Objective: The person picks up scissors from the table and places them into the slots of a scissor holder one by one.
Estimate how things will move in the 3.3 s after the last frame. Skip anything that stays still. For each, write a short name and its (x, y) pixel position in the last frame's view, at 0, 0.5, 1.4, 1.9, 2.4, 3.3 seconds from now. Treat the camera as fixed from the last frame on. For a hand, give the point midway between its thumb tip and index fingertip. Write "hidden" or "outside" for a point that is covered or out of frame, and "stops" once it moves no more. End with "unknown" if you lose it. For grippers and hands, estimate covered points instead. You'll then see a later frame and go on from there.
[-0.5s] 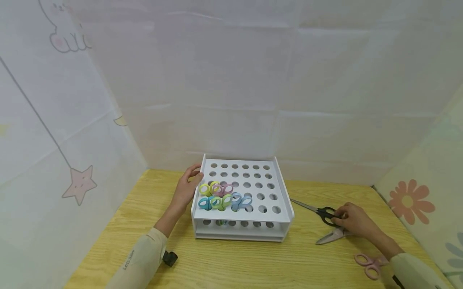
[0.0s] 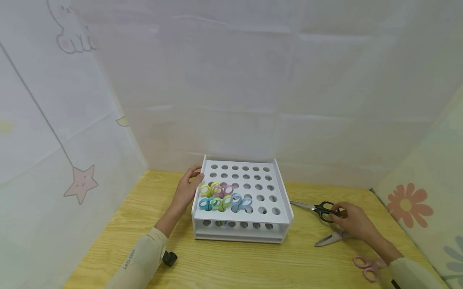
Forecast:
black-handled scissors: (318, 209) (316, 204) (313, 199) (317, 197) (325, 186) (293, 193)
right hand: (336, 216) (334, 201) (330, 196) (334, 193) (345, 180) (318, 184)

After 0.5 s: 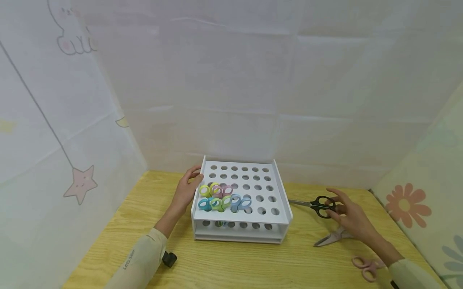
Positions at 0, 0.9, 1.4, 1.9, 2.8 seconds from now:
black-handled scissors: (315, 205) (312, 199) (316, 197) (323, 186) (292, 193)
right hand: (333, 201) (328, 197) (333, 193) (343, 181) (317, 185)

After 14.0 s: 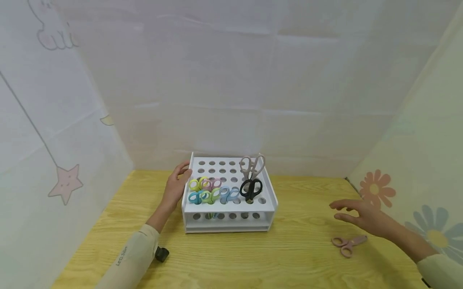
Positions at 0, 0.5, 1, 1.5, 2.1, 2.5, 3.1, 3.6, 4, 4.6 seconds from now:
small pink scissors: (350, 244) (350, 244) (346, 244) (342, 241) (338, 239) (333, 234) (327, 220) (314, 199) (294, 182) (248, 155)
right hand: (339, 213) (349, 239) (344, 244) unknown

